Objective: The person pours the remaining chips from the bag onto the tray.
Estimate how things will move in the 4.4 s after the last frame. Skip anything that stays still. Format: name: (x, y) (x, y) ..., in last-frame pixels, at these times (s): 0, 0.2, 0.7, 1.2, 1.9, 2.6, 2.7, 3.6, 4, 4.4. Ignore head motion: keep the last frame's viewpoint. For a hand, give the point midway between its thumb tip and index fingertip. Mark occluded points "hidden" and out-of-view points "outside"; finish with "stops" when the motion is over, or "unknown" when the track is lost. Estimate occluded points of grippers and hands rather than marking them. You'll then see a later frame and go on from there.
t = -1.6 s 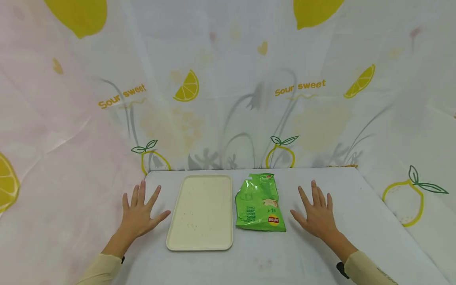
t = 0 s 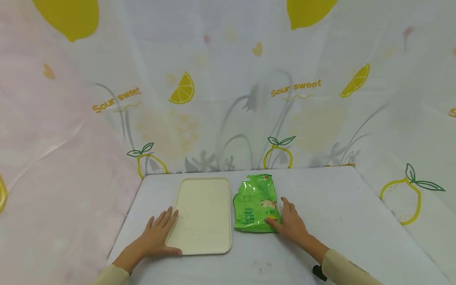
green chip bag: (256, 206) (256, 205) (256, 204) (255, 205) (249, 206) (247, 199) (247, 196) (229, 183) (224, 198) (224, 194)
right hand: (270, 210) (269, 211) (267, 216) (264, 220) (259, 219) (259, 212) (258, 208) (243, 199) (238, 208) (238, 206)

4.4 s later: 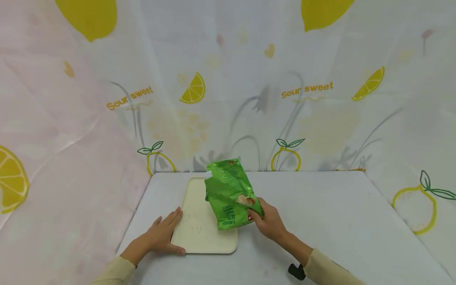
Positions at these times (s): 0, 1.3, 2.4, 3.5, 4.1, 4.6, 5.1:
green chip bag: (232, 194) (227, 198) (224, 199) (222, 201) (223, 200) (221, 190) (220, 183)
right hand: (246, 207) (239, 210) (236, 204) (234, 203) (235, 201) (234, 196) (235, 194)

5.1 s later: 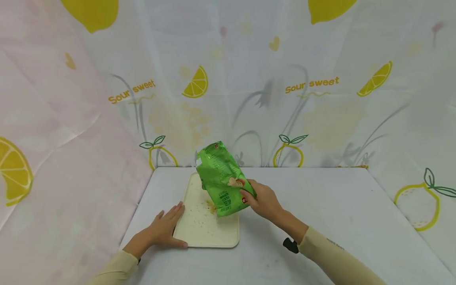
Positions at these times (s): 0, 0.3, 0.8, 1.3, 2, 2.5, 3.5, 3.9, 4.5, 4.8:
green chip bag: (223, 179) (223, 192) (226, 194) (225, 185) (224, 194) (222, 179) (226, 190) (224, 190) (226, 192) (226, 176)

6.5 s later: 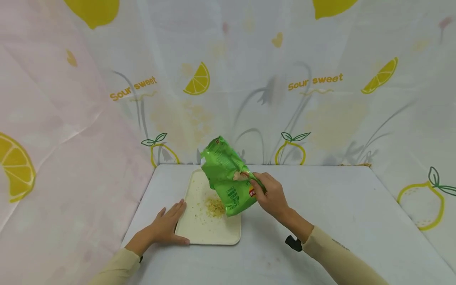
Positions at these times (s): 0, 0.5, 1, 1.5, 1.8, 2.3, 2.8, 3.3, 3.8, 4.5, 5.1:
green chip bag: (228, 176) (228, 184) (226, 189) (224, 193) (223, 181) (225, 173) (226, 188) (224, 188) (224, 186) (225, 188) (227, 185)
right hand: (244, 182) (244, 184) (241, 186) (236, 188) (238, 181) (239, 178) (234, 185) (238, 185) (240, 182) (239, 184) (242, 180)

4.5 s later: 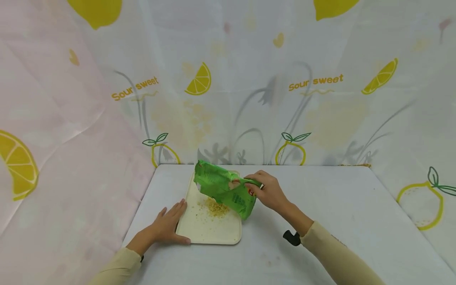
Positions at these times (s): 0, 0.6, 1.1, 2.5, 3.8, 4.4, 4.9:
green chip bag: (226, 188) (228, 184) (226, 187) (227, 175) (225, 189) (227, 186) (223, 184)
right hand: (241, 183) (243, 179) (243, 181) (246, 177) (239, 182) (240, 177) (239, 174)

